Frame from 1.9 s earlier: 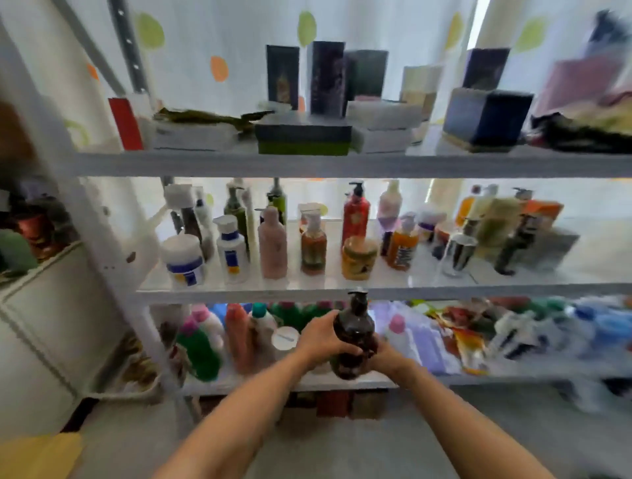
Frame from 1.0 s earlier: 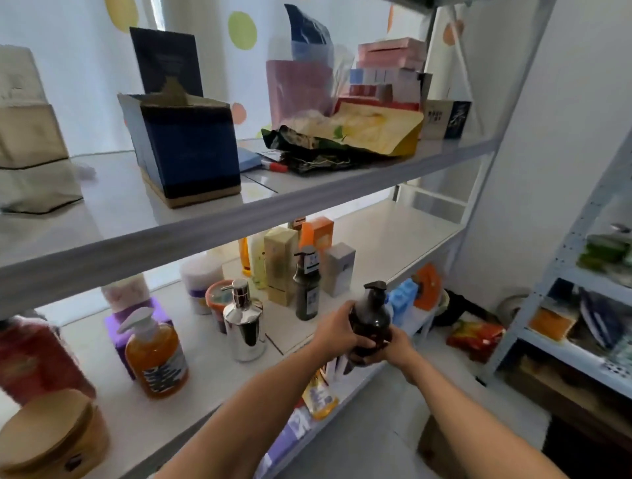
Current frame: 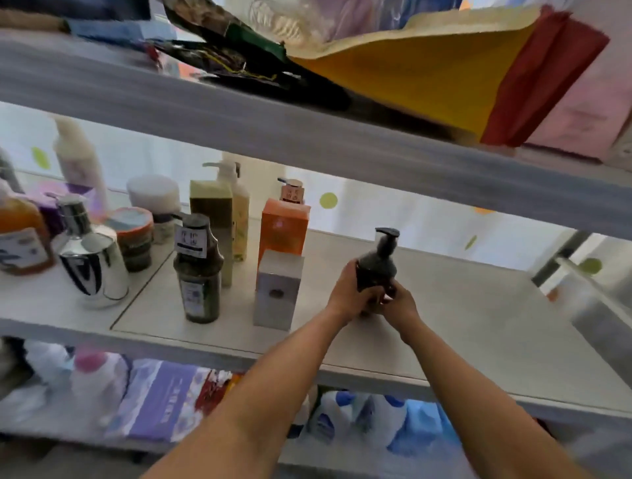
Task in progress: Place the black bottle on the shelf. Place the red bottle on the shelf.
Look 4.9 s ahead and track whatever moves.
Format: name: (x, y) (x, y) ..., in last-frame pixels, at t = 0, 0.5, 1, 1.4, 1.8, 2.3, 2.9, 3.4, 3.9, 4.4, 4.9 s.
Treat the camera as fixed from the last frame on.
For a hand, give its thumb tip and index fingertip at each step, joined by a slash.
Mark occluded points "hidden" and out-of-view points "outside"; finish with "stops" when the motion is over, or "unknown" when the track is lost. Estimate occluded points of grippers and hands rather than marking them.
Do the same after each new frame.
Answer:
black pump bottle: (375, 274) (360, 246) (354, 248) (353, 241) stops
left hand: (378, 287)/(367, 261) (358, 257)/(345, 242) (360, 286)/(330, 257) (362, 336)/(342, 272) (347, 376)/(333, 300) (151, 445)/(148, 344) outside unknown
right hand: (367, 304)/(373, 284) (348, 273)/(356, 257) (345, 277)/(352, 257) (355, 323)/(376, 275) (352, 371)/(374, 305) outside/(172, 356) outside unknown

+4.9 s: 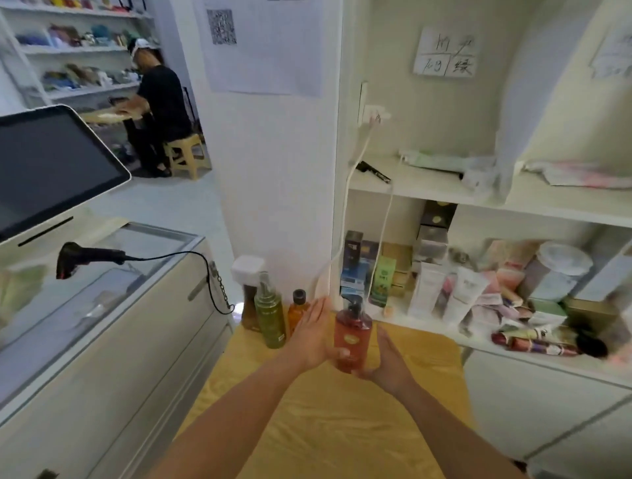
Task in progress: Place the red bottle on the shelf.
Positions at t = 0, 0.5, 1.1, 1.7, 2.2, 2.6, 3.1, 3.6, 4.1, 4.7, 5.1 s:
red pump bottle: (352, 337) (354, 341) outside hidden hidden hidden hidden hidden hidden hidden hidden
left hand: (352, 347)/(330, 293) (363, 348)/(352, 319) outside/(441, 475) unknown
right hand: (341, 368)/(371, 325) (350, 356)/(354, 338) outside unknown

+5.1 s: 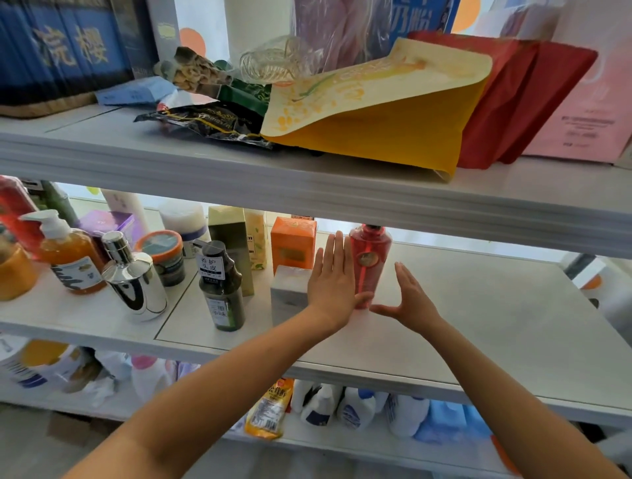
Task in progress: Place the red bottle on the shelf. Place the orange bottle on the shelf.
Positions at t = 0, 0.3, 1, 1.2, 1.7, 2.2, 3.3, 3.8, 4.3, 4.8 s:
left hand: (374, 287)/(344, 232) (373, 333)/(354, 267) outside outside outside unknown
right hand: (368, 308)/(397, 263) (358, 347)/(392, 288) outside outside outside outside unknown

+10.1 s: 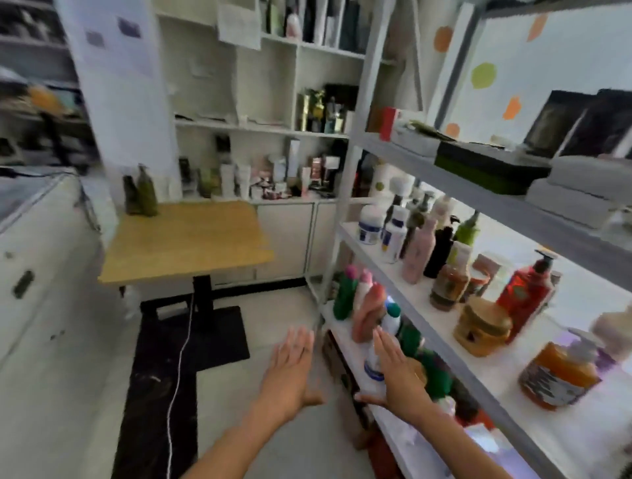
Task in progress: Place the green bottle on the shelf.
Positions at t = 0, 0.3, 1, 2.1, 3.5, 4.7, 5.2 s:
green bottle with clear cap: (146, 193) (146, 193) (146, 193) (144, 184) (268, 223) outside hidden
left hand: (330, 390)/(307, 324) (252, 311)/(229, 267) (174, 218)/(147, 193) (148, 185)/(133, 173) (267, 222)/(281, 211) outside unknown
right hand: (349, 395)/(376, 325) (265, 300)/(286, 255) (183, 205)/(194, 183) (142, 191)/(143, 179) (262, 230)/(278, 222) outside unknown

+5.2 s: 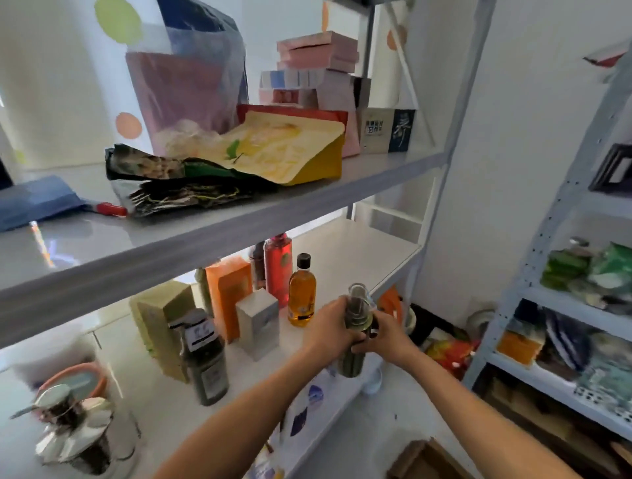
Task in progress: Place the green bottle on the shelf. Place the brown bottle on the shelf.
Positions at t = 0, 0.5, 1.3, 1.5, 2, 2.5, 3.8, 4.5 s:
green bottle with clear cap: (354, 331) (368, 250) (332, 248) (319, 242) (302, 238) (309, 245) hidden hidden
left hand: (366, 332)/(358, 312) (366, 257)/(359, 243) (332, 283)/(322, 274) (318, 275)/(307, 267) (309, 266)/(292, 260) (345, 285)/(314, 266) unknown
right hand: (351, 352)/(352, 321) (358, 276)/(358, 260) (334, 285)/(330, 275) (322, 275)/(317, 265) (305, 265)/(300, 257) (351, 283)/(333, 259) unknown

